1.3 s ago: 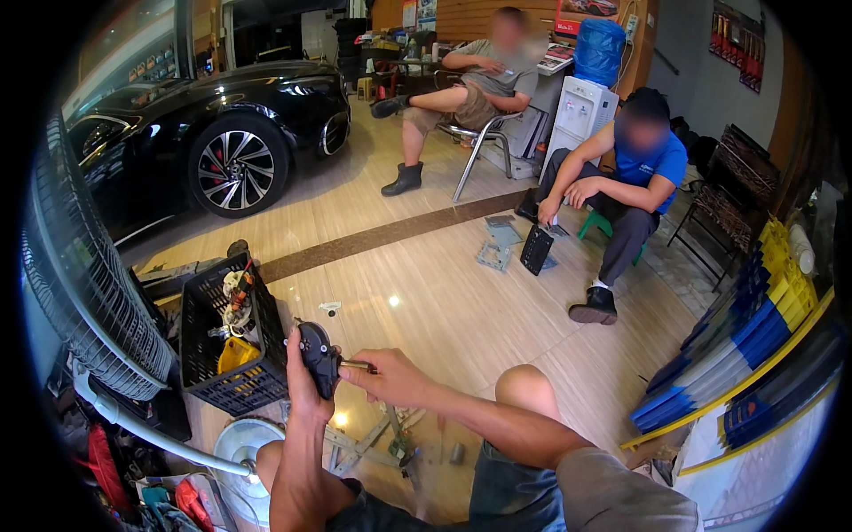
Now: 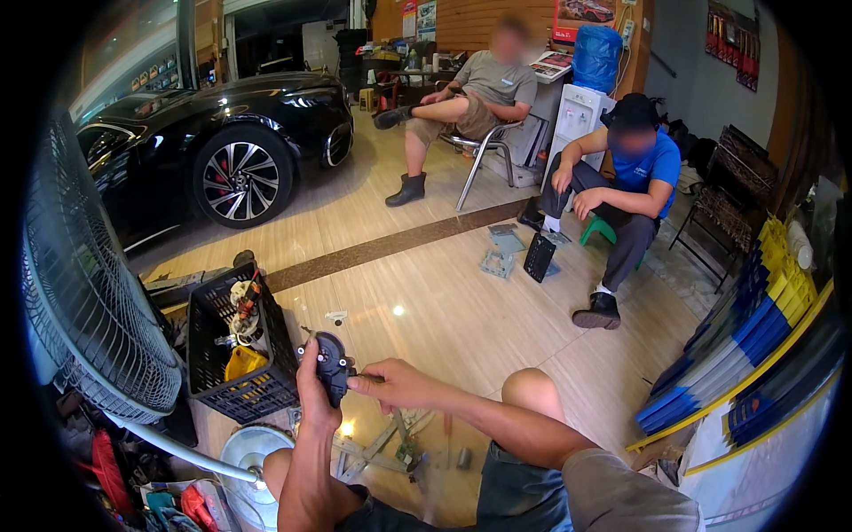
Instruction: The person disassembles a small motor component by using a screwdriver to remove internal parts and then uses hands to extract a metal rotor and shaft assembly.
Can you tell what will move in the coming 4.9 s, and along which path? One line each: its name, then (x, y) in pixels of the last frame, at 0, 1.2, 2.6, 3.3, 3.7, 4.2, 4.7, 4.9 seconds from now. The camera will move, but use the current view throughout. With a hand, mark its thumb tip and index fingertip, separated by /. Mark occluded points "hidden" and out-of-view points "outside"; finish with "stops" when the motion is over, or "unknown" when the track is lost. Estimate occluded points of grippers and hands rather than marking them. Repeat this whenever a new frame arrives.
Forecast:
black motor gearbox housing with white gear: (332, 367) (341, 367) (357, 363) (358, 349) (366, 365) (360, 371) (359, 362) (361, 360)
metal rotor and shaft: (367, 378) (375, 380) (391, 344) (383, 327) (388, 342) (382, 349) (387, 338) (390, 334)
left hand: (310, 340)/(329, 344) (315, 345)/(347, 350) (351, 335)/(366, 349) (321, 312)/(358, 329) (353, 331)/(371, 348) (351, 340)/(366, 355) (350, 331)/(364, 348) (352, 328)/(366, 343)
right hand: (351, 380)/(367, 396) (351, 389)/(361, 390) (395, 351)/(390, 333) (383, 314)/(384, 325) (388, 330)/(387, 337) (380, 336)/(384, 351) (392, 332)/(388, 326) (400, 336)/(395, 318)

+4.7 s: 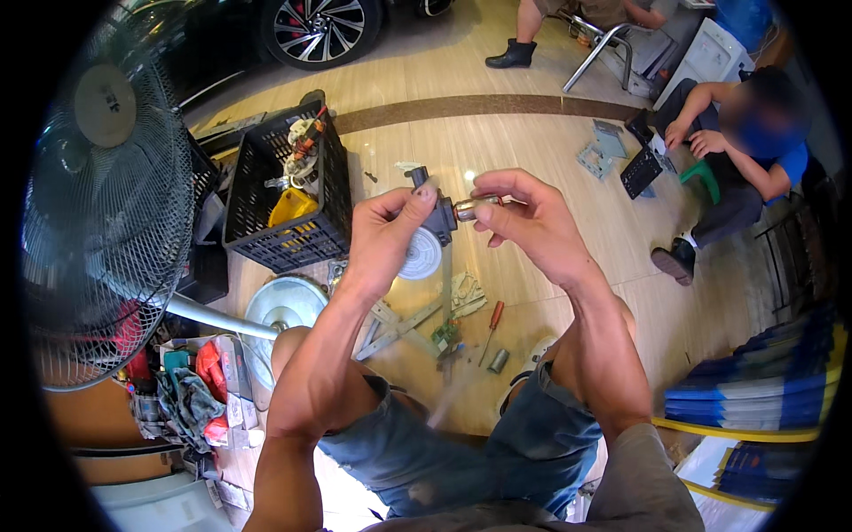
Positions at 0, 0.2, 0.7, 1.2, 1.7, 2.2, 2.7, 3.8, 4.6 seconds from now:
right hand: (484, 202)/(479, 193) (493, 211)/(490, 185) (496, 206)/(492, 181) (486, 210)/(480, 189) (490, 215)/(481, 198) (476, 234)/(474, 215) (481, 219)/(472, 207) (474, 220)/(469, 211) (463, 223)/(460, 211)

